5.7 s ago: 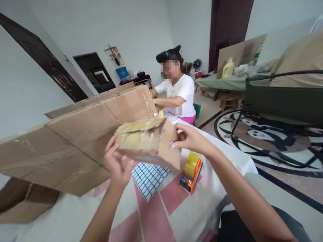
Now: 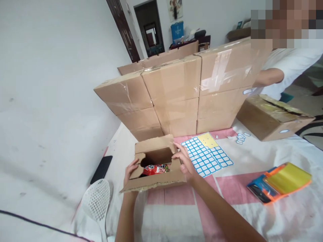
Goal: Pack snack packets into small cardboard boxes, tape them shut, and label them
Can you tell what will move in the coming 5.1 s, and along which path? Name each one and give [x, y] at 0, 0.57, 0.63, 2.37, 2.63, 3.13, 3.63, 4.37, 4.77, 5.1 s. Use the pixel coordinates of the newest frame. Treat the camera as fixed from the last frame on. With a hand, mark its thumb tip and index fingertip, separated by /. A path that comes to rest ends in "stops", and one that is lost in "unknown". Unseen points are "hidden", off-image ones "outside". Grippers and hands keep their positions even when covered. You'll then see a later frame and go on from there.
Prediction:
small cardboard box with shiny taped flaps: [155, 167] [159, 173] [158, 173] [151, 189] [157, 187] [174, 205] [175, 209] [172, 215] stops
orange and blue tape dispenser with yellow roll: [279, 182] [279, 182] [279, 182] [279, 182] [279, 182] [279, 187] [268, 178] outside outside outside
right hand: [180, 165]/[171, 160] [181, 157]/[176, 156] [181, 155]/[178, 147] [175, 200]/[170, 181] [174, 200]/[170, 184] [314, 202]/outside [291, 185]/[283, 181] outside outside outside

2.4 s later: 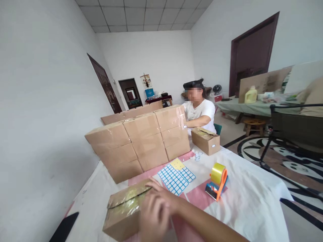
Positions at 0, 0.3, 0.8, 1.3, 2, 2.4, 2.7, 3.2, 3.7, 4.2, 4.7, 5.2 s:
small cardboard box with shiny taped flaps: [127, 210] [133, 204] [146, 212] [147, 209] [144, 216] stops
orange and blue tape dispenser with yellow roll: [217, 182] [217, 182] [217, 181] [212, 178] outside [221, 220] [212, 217] [206, 206] [211, 202] outside [210, 187] [211, 187]
right hand: [149, 217]/[144, 201] [149, 220]/[145, 204] [217, 176]/[224, 167] [212, 173]/[212, 174] [226, 226]/[206, 211] [238, 219]/[218, 204] [230, 215]/[212, 209] [220, 190]/[205, 194] [223, 186]/[213, 186] outside [207, 171]/[211, 176] outside

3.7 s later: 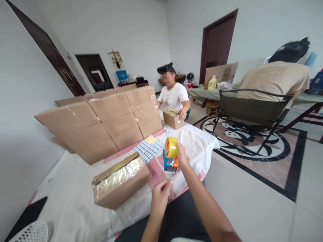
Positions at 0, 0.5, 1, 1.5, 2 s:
orange and blue tape dispenser with yellow roll: [171, 155] [200, 191] [173, 148] stops
strip of clear tape: [170, 177] [144, 192] [143, 198] [145, 200] [140, 192]
left hand: [173, 179]/[171, 192] [148, 189]/[148, 196] [142, 187]/[147, 193] [144, 193]/[147, 201] [140, 192]/[145, 194]
right hand: [177, 140]/[172, 143] [201, 157]/[199, 179] [170, 136]/[174, 140] [143, 190]/[143, 192] [141, 190]/[140, 194]

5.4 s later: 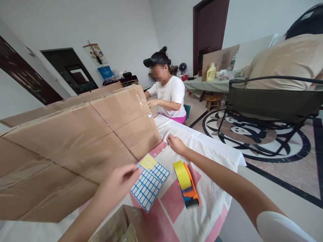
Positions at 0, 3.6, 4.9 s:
small cardboard box with shiny taped flaps: [121, 227] [206, 139] [167, 130]
left hand: [150, 160]/[146, 168] [186, 126]/[184, 127] [7, 206]/[6, 206]
right hand: [167, 139]/[167, 140] [208, 159]/[223, 146] outside

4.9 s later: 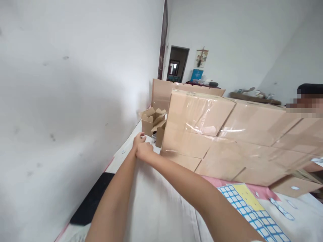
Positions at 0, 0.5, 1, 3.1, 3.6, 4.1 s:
long cardboard box with tabbed flaps: [153, 122] [154, 121] [155, 121] hidden outside outside

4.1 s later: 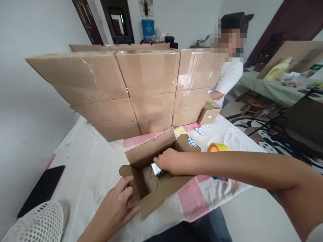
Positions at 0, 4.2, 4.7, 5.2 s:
long cardboard box with tabbed flaps: [159, 171] [180, 167] stops
orange and blue tape dispenser with yellow roll: [219, 155] hidden [215, 163] [225, 156]

